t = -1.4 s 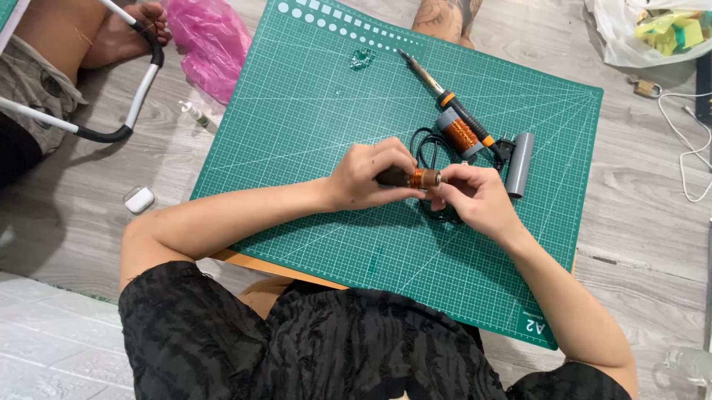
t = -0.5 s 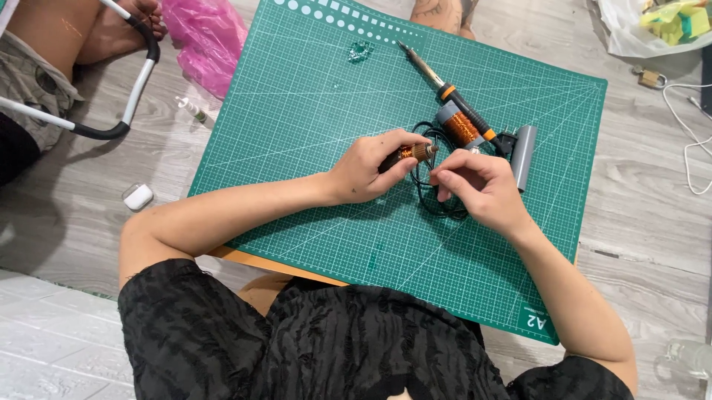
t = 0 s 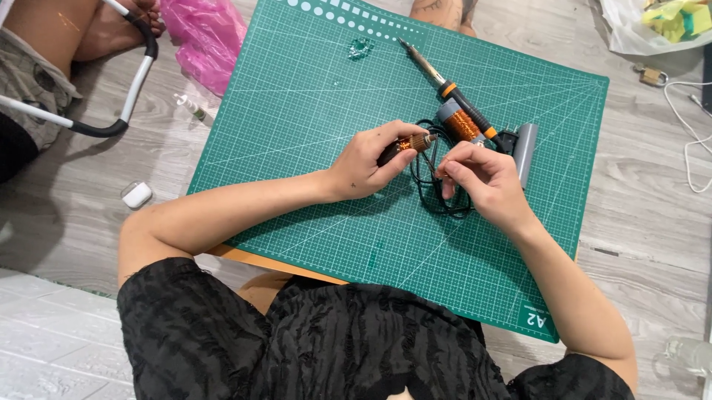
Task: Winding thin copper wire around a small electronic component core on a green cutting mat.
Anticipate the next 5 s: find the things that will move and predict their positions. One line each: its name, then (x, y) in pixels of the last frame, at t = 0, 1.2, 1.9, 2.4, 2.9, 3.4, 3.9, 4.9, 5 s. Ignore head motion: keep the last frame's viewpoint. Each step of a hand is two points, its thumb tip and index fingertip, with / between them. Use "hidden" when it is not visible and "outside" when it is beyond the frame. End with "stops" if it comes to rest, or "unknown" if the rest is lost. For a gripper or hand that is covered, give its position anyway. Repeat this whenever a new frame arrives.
small copper wire coil: hidden hidden hidden (441, 177) (421, 168) (425, 161) (425, 166) hidden hidden
left hand: (412, 149)/(424, 133) (415, 153)/(426, 135) (416, 155)/(426, 137) (418, 158)/(428, 140) (414, 143)/(423, 158) (424, 167)/(427, 147) (421, 167)/(426, 141) stops
right hand: (450, 162)/(441, 171) (418, 173)/(422, 164) (430, 166)/(429, 163) (445, 164)/(446, 156) (426, 171)/(433, 170) (433, 163)/(436, 167) (441, 159)/(440, 164) (447, 161)/(439, 156) (443, 157)/(437, 154)

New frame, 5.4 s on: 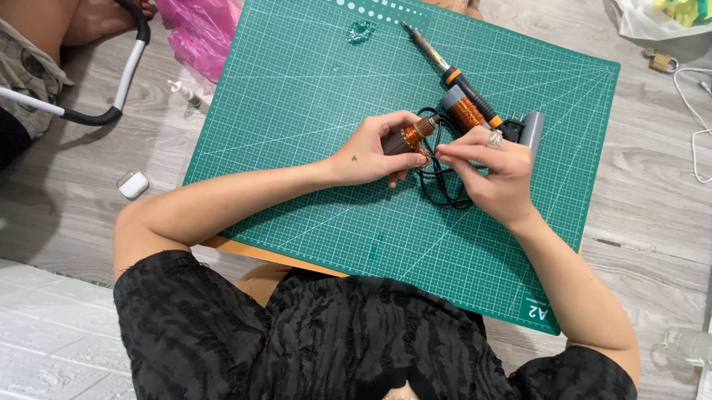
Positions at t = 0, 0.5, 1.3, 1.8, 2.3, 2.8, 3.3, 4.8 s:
left hand: (420, 158)/(431, 133) (419, 154)/(428, 127) (418, 153)/(428, 126) (417, 151)/(426, 123) (417, 149)/(424, 123) (417, 149)/(423, 122) (419, 148)/(424, 121) (420, 145)/(415, 122)
right hand: (442, 152)/(437, 150) (454, 152)/(446, 143) (438, 157)/(435, 155) (451, 152)/(444, 138) (445, 152)/(443, 133) (443, 152)/(445, 139) (442, 159)/(444, 157) (443, 171)/(428, 170)

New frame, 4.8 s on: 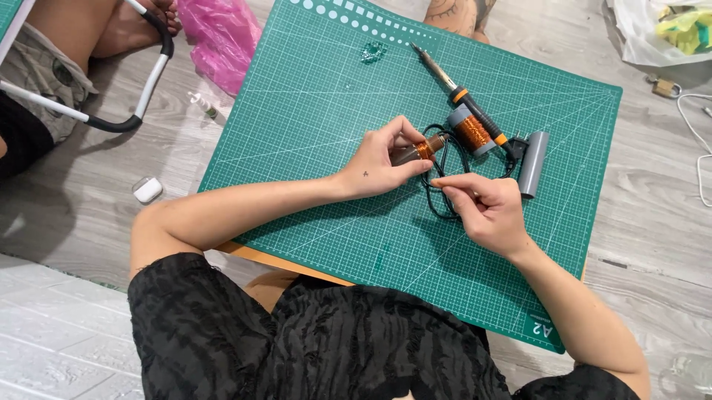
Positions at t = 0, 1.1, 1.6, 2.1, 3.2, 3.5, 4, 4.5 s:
brown tool handle wound with copper wire: (419, 151) (425, 196) (427, 197) (424, 185) (421, 153) (420, 156) (419, 158) (418, 169)
left hand: (428, 162)/(424, 141) (431, 206)/(430, 187) (429, 211)/(434, 168) (432, 196)/(431, 181) (428, 165)/(426, 140) (427, 174)/(427, 143) (423, 170)/(428, 146) (421, 176)/(425, 157)
right hand: (449, 187)/(435, 185) (453, 168)/(443, 165) (451, 172)/(448, 178) (444, 187)/(436, 185) (448, 170)/(436, 161) (445, 173)/(436, 166) (444, 176)/(434, 166) (445, 182)/(438, 177)

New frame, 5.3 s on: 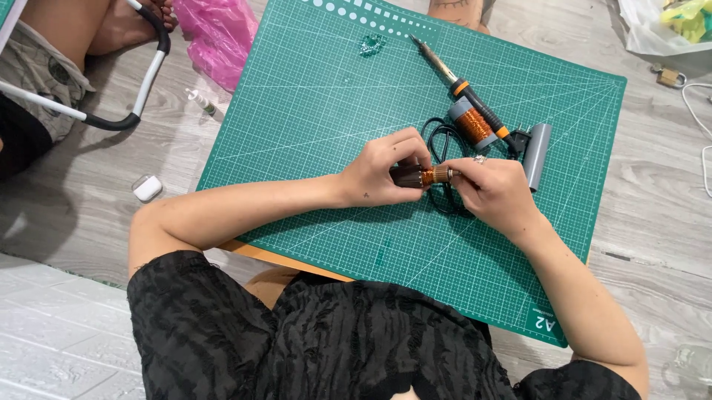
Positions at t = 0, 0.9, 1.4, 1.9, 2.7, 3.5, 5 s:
brown tool handle wound with copper wire: (423, 177) (428, 184) (429, 169) (427, 157) (424, 150) (410, 129) (401, 117)
small copper wire coil: hidden hidden hidden (461, 177) (464, 174) (460, 171) (488, 180)
left hand: (425, 178)/(425, 167) (431, 188)/(431, 174) (430, 179)/(434, 157) (433, 167)/(434, 144) (427, 150)/(430, 157) (419, 138)/(412, 124) (411, 122)/(398, 110)
right hand: (458, 170)/(447, 164) (442, 168)/(447, 169) (437, 175)/(442, 176) (447, 167)/(447, 173) (442, 170)/(435, 172) (448, 170)/(443, 175) (470, 176)/(482, 201)

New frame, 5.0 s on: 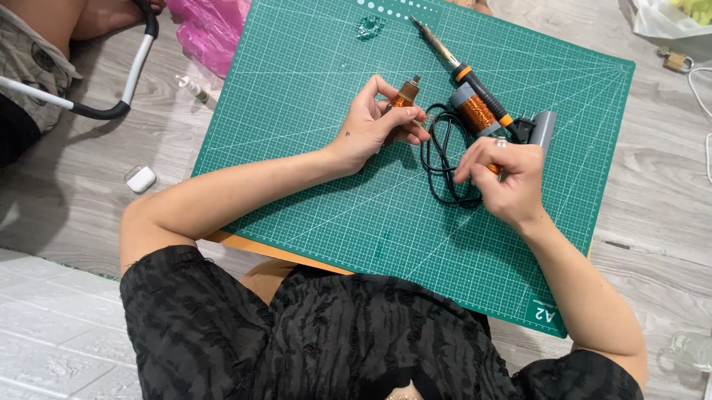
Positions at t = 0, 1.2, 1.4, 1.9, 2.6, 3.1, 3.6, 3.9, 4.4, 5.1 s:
brown tool handle wound with copper wire: (402, 102) (421, 133) (419, 133) (422, 139) (418, 140) (420, 138) (415, 131) (417, 131) (417, 136) (419, 141)
small copper wire coil: (493, 169) (389, 212) (389, 212) (389, 212) (389, 212) (389, 212) (389, 212) (389, 212) (379, 213) (380, 214)
left hand: (412, 107)/(398, 95) (436, 152)/(424, 123) (435, 151)/(422, 123) (434, 158)/(425, 130) (434, 164)/(423, 128) (435, 165)/(421, 127) (436, 152)/(419, 120) (435, 150)/(419, 120) (432, 154)/(421, 125) (432, 158)/(423, 128)
right hand: (473, 165)/(485, 191) (446, 152)/(443, 150) (449, 151)/(444, 153) (445, 151)/(444, 158) (454, 148)/(439, 153) (452, 156)/(435, 152) (453, 152)/(444, 153) (436, 165)/(445, 171) (434, 166)/(448, 174) (436, 163)/(436, 158)

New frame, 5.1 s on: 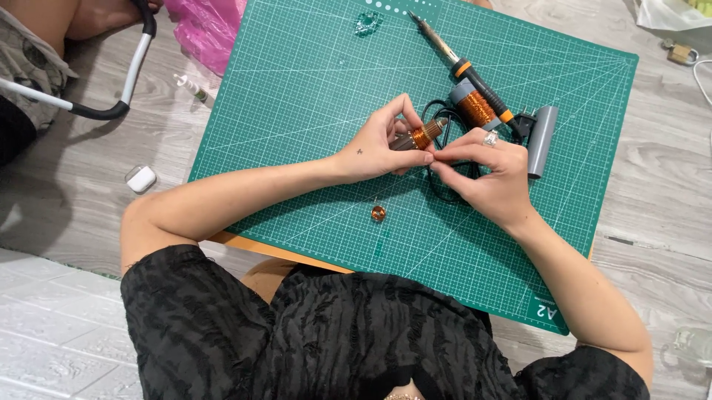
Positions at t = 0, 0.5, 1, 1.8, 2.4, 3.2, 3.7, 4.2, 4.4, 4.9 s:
left hand: (431, 156)/(422, 125) (431, 155)/(421, 125) (430, 159)/(422, 129) (427, 154)/(420, 126) (428, 149)/(414, 121) stops
right hand: (435, 160)/(435, 156) (434, 165)/(436, 153) (444, 160)/(444, 153) (469, 138)/(462, 143) (469, 139)/(469, 133) (456, 146)/(478, 117) (459, 143)/(477, 121) (466, 138)/(478, 132) (461, 141)/(468, 143) (457, 150)/(466, 144)

